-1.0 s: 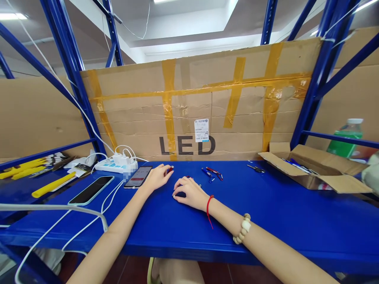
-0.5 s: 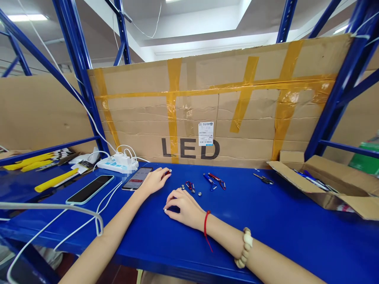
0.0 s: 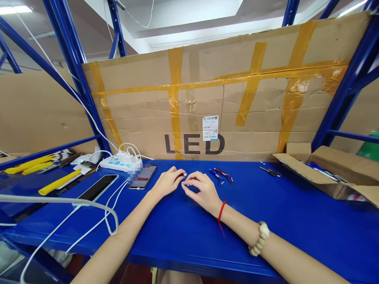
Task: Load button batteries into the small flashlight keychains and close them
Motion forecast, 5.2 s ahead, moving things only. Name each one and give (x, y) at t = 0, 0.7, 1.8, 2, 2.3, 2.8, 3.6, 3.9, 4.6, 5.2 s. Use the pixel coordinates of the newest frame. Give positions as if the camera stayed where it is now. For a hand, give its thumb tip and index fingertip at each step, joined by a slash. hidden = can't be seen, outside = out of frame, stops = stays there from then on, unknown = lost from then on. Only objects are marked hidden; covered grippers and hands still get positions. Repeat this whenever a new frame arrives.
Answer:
red flashlight body: (179, 176) (185, 181) (185, 179) (188, 182) (190, 183) (192, 182) (192, 186) (192, 184) (189, 179) (192, 181)
silver button battery: (182, 184) (188, 178) hidden hidden hidden hidden hidden hidden hidden hidden
silver button battery: hidden hidden hidden (194, 188) (198, 184) (199, 183) (202, 175) (201, 175) (204, 171) (198, 175)
left hand: (182, 176)/(186, 175) (188, 181)/(187, 182) (189, 178)/(188, 178) (191, 181)/(190, 182) (193, 183)/(191, 186) (194, 182)/(192, 186) (195, 187)/(193, 189) (195, 185)/(193, 185) (192, 179)/(191, 179) (195, 182)/(194, 184)
right hand: (185, 185)/(184, 185) (190, 179)/(188, 179) (193, 186)/(193, 183) (194, 187)/(195, 184) (199, 186)/(199, 185) (200, 185)/(198, 184) (203, 177)/(200, 176) (203, 176)/(200, 176) (203, 173)/(203, 172) (199, 175)/(197, 173)

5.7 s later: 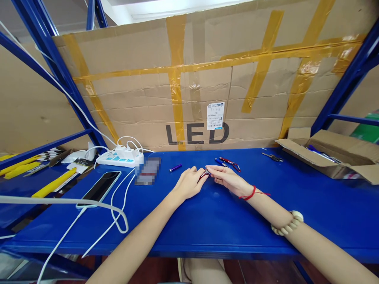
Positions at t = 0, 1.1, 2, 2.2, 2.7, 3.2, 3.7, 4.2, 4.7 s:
red flashlight body: (203, 174) (202, 174) (202, 173) (202, 171) (202, 169) (202, 169) (203, 169) (206, 172) (209, 181)
left hand: (207, 175)/(204, 176) (206, 174)/(204, 175) (205, 173)/(202, 175) (203, 171)/(202, 175) (205, 171)/(204, 169) (202, 170)/(203, 168) (203, 171)/(204, 168) (208, 177)/(209, 173) (209, 183)/(209, 185)
right hand: (207, 170)/(203, 167) (206, 171)/(203, 170) (208, 166)/(206, 167) (208, 166)/(207, 167) (208, 165)/(206, 168) (209, 165)/(207, 165) (207, 167)/(207, 169) (211, 175)/(212, 176) (212, 181)/(213, 185)

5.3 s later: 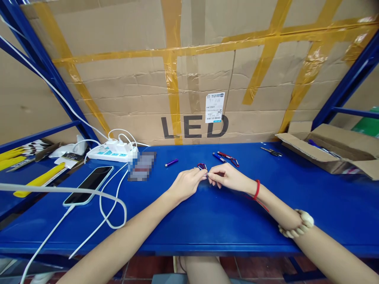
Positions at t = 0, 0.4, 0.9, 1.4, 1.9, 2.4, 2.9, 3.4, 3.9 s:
red flashlight body: (205, 174) (206, 168) (202, 165) (204, 166) (196, 161) (191, 161) (192, 161) (192, 165) (194, 164)
left hand: (205, 176)/(206, 175) (205, 170)/(208, 167) (201, 167)/(204, 163) (203, 168)/(206, 165) (197, 162)/(197, 161) (195, 161)/(193, 162) (195, 162)/(192, 165) (201, 165)/(195, 167) (198, 165)/(197, 169)
right hand: (206, 175)/(212, 184) (207, 169)/(208, 179) (209, 167)/(208, 163) (210, 168)/(207, 166) (209, 166)/(208, 162) (205, 172)/(201, 169) (208, 174)/(208, 175) (205, 173)/(204, 173) (205, 170)/(199, 161)

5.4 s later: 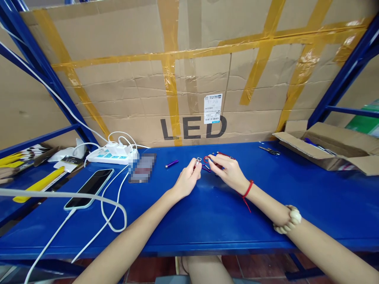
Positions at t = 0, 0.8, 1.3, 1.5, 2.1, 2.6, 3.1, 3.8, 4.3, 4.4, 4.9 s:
red flashlight body: (197, 163) (200, 163) (201, 163) (206, 164) (229, 155) (220, 160) (215, 160) stops
blue flashlight body: (171, 164) (171, 164) (171, 164) (171, 164) (171, 164) (175, 157) (175, 160) hidden hidden hidden (182, 166)
flashlight end cap with red carabiner: (207, 159) (204, 159) (208, 161) (216, 165) (225, 154) (227, 160) (223, 168) (215, 169) (213, 169) (212, 169) hidden
left hand: (201, 163)/(200, 171) (202, 165)/(205, 173) (201, 165)/(204, 167) (203, 168)/(207, 167) (191, 163)/(192, 159) (178, 157)/(180, 154) (175, 160)/(179, 158) (179, 165)/(181, 163) (176, 167)/(174, 161) (175, 167)/(175, 163) (179, 167)/(183, 160)
right hand: (210, 162)/(204, 160) (208, 165)/(201, 161) (211, 159)/(203, 153) (205, 165)/(201, 163) (229, 143)/(225, 148) (218, 158)/(218, 160) (219, 162)/(218, 161) (219, 159)/(218, 160) (217, 159)/(218, 160) (216, 160)/(217, 159) (191, 167)/(193, 167)

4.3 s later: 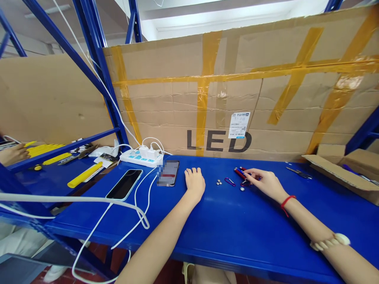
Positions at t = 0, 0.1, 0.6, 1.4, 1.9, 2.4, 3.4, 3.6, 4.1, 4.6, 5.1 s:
silver button battery: (219, 181) (219, 181) (219, 181) (216, 183) (217, 182) (214, 183) (214, 174) (215, 174) hidden hidden hidden
left hand: (201, 176)/(199, 170) (200, 176)/(199, 171) (204, 176)/(208, 170) (213, 173)/(213, 170) (212, 178)/(214, 175) (211, 174)/(211, 173) (213, 176)/(214, 175) stops
right hand: (245, 174)/(244, 174) (243, 174)/(242, 174) (218, 178)/(219, 178) (217, 184)/(216, 183) (218, 183)/(217, 183) (214, 184)/(215, 184) (218, 177)/(216, 176) stops

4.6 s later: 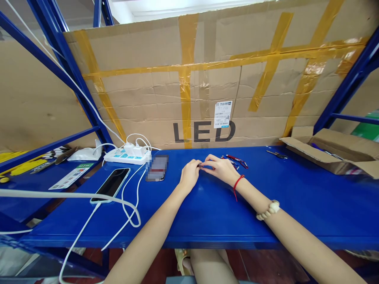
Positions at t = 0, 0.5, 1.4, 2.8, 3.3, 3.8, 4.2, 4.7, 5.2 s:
silver button battery: hidden hidden (207, 171) (205, 171) (202, 163) (201, 165) hidden hidden hidden
right hand: (203, 167)/(201, 166) (203, 166)/(202, 166) (204, 165)/(203, 160) (206, 171)/(206, 171) (205, 163)/(202, 163) (203, 166)/(202, 165) (205, 171)/(209, 171) (208, 171)/(213, 172) (208, 170)/(213, 171)

